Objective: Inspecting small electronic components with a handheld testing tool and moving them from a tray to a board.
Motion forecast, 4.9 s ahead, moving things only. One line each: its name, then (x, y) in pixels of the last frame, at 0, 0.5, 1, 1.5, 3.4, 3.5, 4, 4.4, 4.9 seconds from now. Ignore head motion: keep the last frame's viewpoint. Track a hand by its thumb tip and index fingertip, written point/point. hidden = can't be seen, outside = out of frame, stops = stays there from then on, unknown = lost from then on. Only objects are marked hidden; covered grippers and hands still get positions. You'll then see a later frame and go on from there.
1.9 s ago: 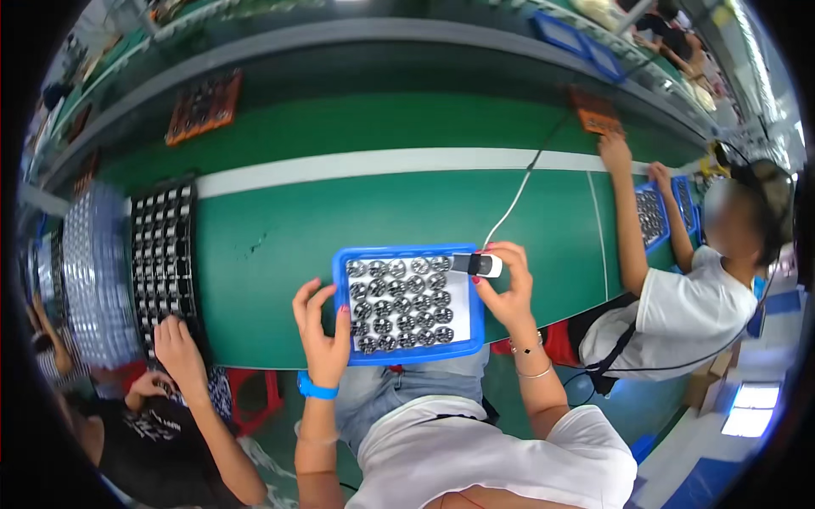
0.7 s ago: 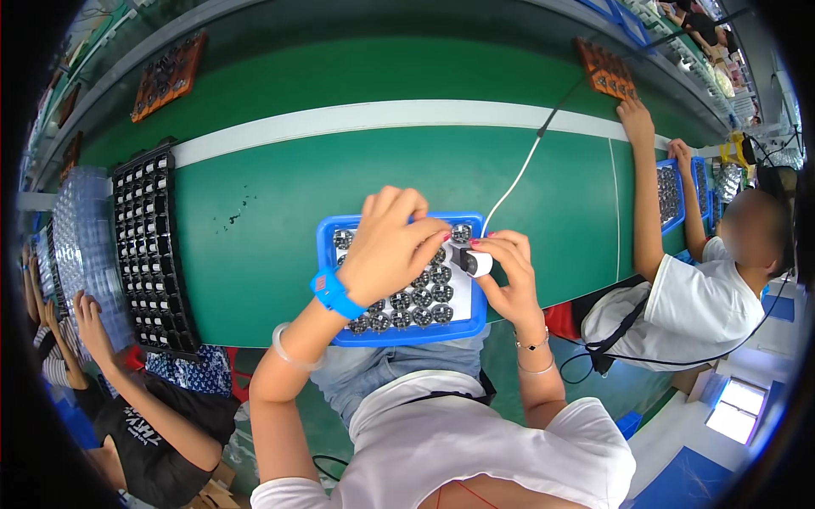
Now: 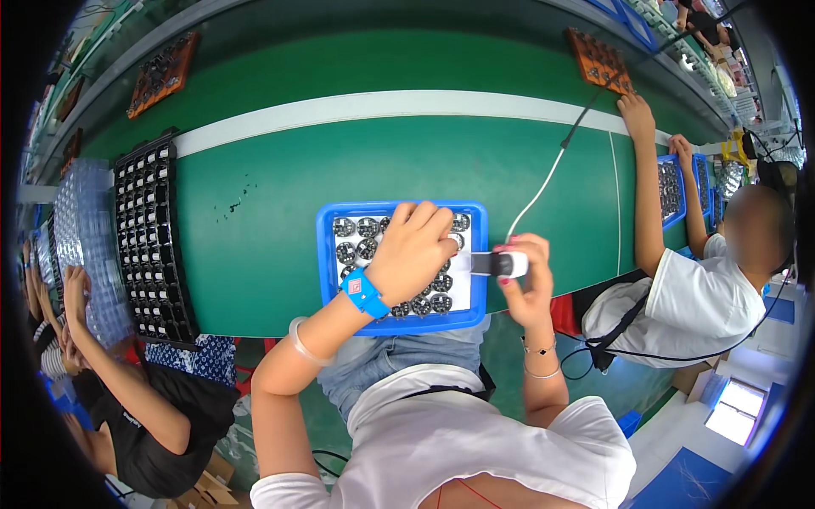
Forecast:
white and black corded testing tool: (500, 263) (486, 264) (471, 291) (493, 306) (439, 255) (440, 254) (453, 271) (464, 264) (450, 298)
left hand: (449, 253)/(443, 253) (447, 279)/(448, 270) (446, 282)/(451, 268) (446, 296)/(443, 292) (412, 240)/(416, 223) (408, 256)/(410, 242) (426, 256)/(426, 249) (423, 282)/(422, 274) (429, 283)/(429, 272)
right hand: (495, 275)/(504, 249) (483, 277)/(493, 252) (477, 302)/(478, 280) (493, 317)/(495, 294) (448, 272)/(451, 247) (448, 270)/(453, 246) (459, 284)/(459, 258) (466, 277)/(474, 253) (454, 309)/(460, 291)

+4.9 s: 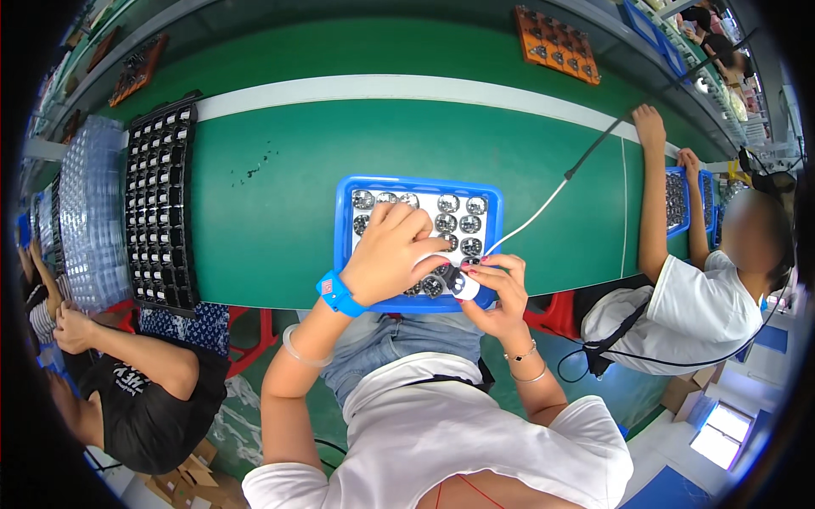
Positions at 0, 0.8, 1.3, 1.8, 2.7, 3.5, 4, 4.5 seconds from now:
white and black corded testing tool: (460, 282) (457, 298) (480, 235) (432, 215) (439, 230) (464, 242) (492, 237) (432, 256)
left hand: (441, 265)/(443, 254) (436, 287)/(437, 271) (440, 302)/(443, 294) (388, 218)/(397, 205) (415, 214)/(416, 207) (418, 248)/(419, 240) (422, 247)/(419, 240) (407, 246)/(412, 233)
right hand: (463, 295)/(471, 276) (465, 311)/(473, 294) (478, 251)/(498, 228) (437, 234)/(449, 212) (449, 242)/(454, 218) (464, 258)/(479, 231) (496, 256)/(510, 228) (444, 271)/(452, 252)

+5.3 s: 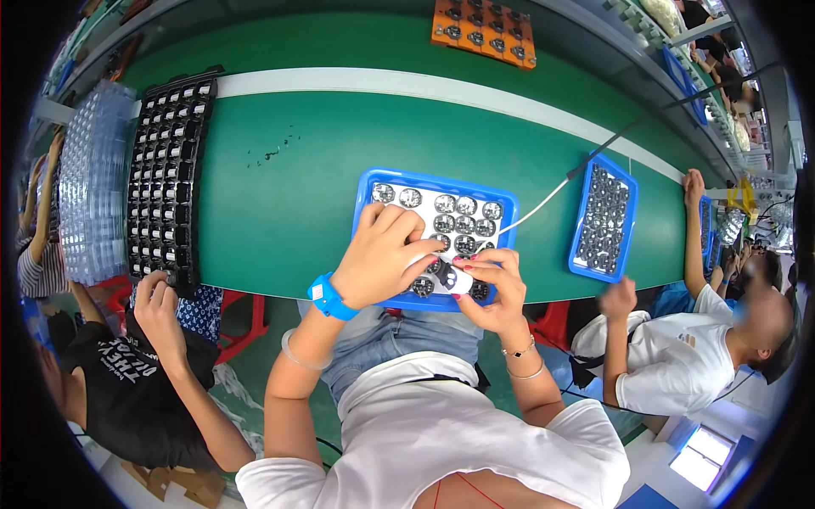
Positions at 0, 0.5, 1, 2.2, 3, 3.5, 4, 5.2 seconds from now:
white and black corded testing tool: (452, 277) (485, 281) (452, 293) (510, 257) (510, 257) (517, 256) (444, 205) (473, 242)
orange component board: (484, 29) (484, 29) (484, 29) (440, 17) (572, 73) (577, 66) stops
left hand: (429, 263)/(434, 255) (424, 278)/(427, 273) (424, 299)/(426, 290) (384, 35)/(378, 32) (525, 106)/(540, 92) (488, 139)/(498, 132) (386, 204)/(390, 195) (419, 243)/(414, 233)
right hand: (460, 290)/(468, 272) (488, 294)/(503, 271) (463, 305)/(469, 286) (524, 271)/(535, 254) (519, 269)/(531, 254) (531, 270)/(541, 252) (456, 226)/(457, 194) (450, 240)/(461, 225)

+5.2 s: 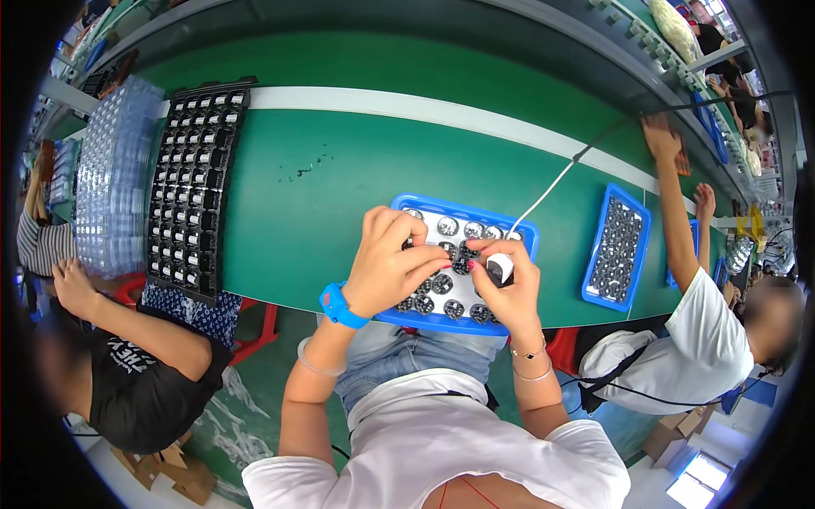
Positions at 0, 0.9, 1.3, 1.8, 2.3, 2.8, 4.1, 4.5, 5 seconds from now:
white and black corded testing tool: (494, 267) (482, 195) (483, 246) (500, 274) (474, 286) (494, 298) (495, 295) (487, 304) (529, 297)
left hand: (444, 266)/(440, 257) (429, 250)/(424, 240) (452, 259)/(450, 249) (441, 261)/(440, 253) (444, 292)/(444, 283) (432, 279)/(439, 271) (449, 301)/(451, 296) (464, 308)/(462, 301) (452, 305)/(457, 294)
right hand: (473, 265)/(484, 251) (471, 215)/(475, 168) (476, 260)/(484, 227) (489, 292)/(514, 254) (470, 299)/(479, 272) (481, 311)/(502, 285) (483, 308)/(505, 285) (480, 315)/(497, 292) (516, 313)/(552, 283)

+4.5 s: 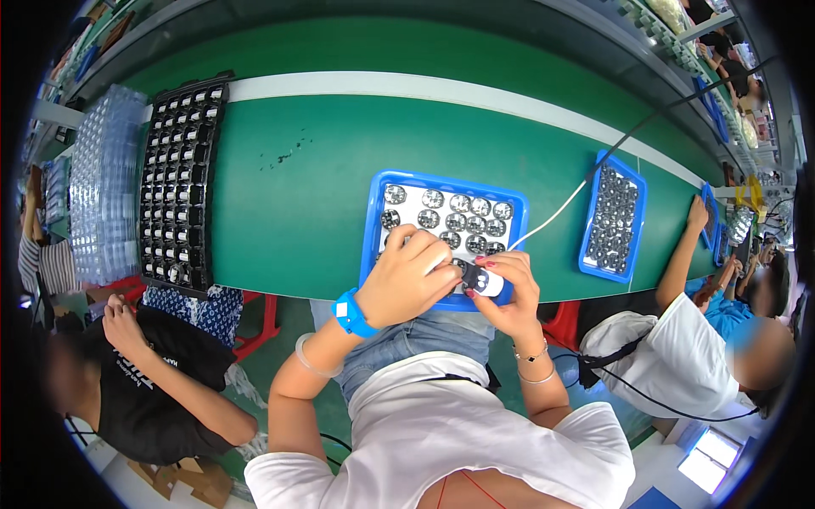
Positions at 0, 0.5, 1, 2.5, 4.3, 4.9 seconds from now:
white and black corded testing tool: (479, 279) (521, 269) (440, 279) (458, 298) (471, 256) (439, 255)
left hand: (455, 285)/(451, 276) (444, 282)/(447, 270) (397, 276)/(398, 264) (420, 304)/(419, 296) (397, 279)/(394, 269) (408, 260)/(408, 252)
right hand: (473, 290)/(487, 266) (509, 286)/(545, 254) (439, 291)/(442, 268) (455, 310)/(468, 286) (458, 274)/(481, 242) (447, 269)/(437, 243)

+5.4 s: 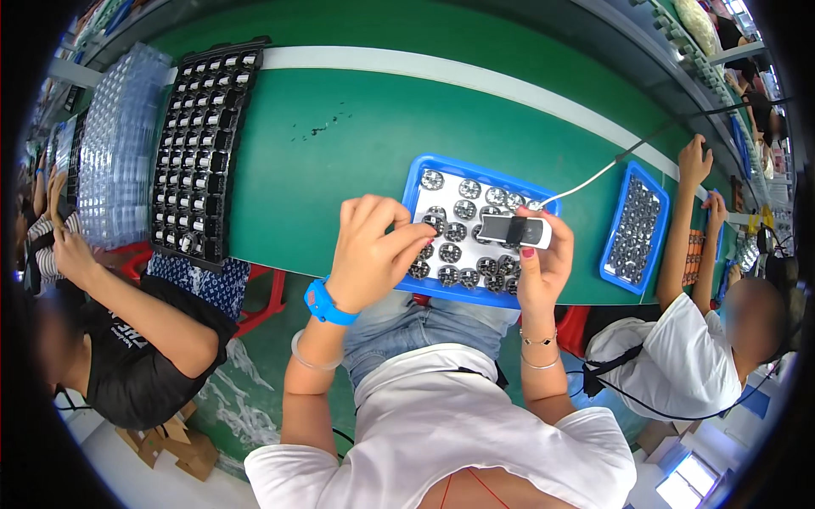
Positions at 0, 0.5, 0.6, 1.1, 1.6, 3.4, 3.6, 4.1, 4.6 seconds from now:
white and black corded testing tool: (514, 230) (490, 242) (475, 243) (470, 247) (506, 219) (458, 200) (475, 197) (624, 259) (630, 275)
blue tray of round components: (475, 232) (475, 232) (475, 232) (475, 232) (475, 232) (475, 232) (475, 232) (478, 232) (512, 106)
left hand: (427, 246)/(432, 236) (425, 229)/(433, 216) (430, 233)/(437, 224) (432, 248)/(439, 239) (426, 243)/(430, 234) (433, 207)/(437, 186) (434, 208)/(433, 200) (439, 301)/(447, 244) (470, 162)/(475, 90)
right hand: (521, 248)/(540, 212) (490, 257)/(503, 228) (481, 258)/(490, 232) (472, 261)/(478, 236) (503, 238)/(522, 207) (469, 218)/(472, 188) (485, 215)/(493, 187) (628, 278)/(644, 266) (634, 295)/(641, 286)

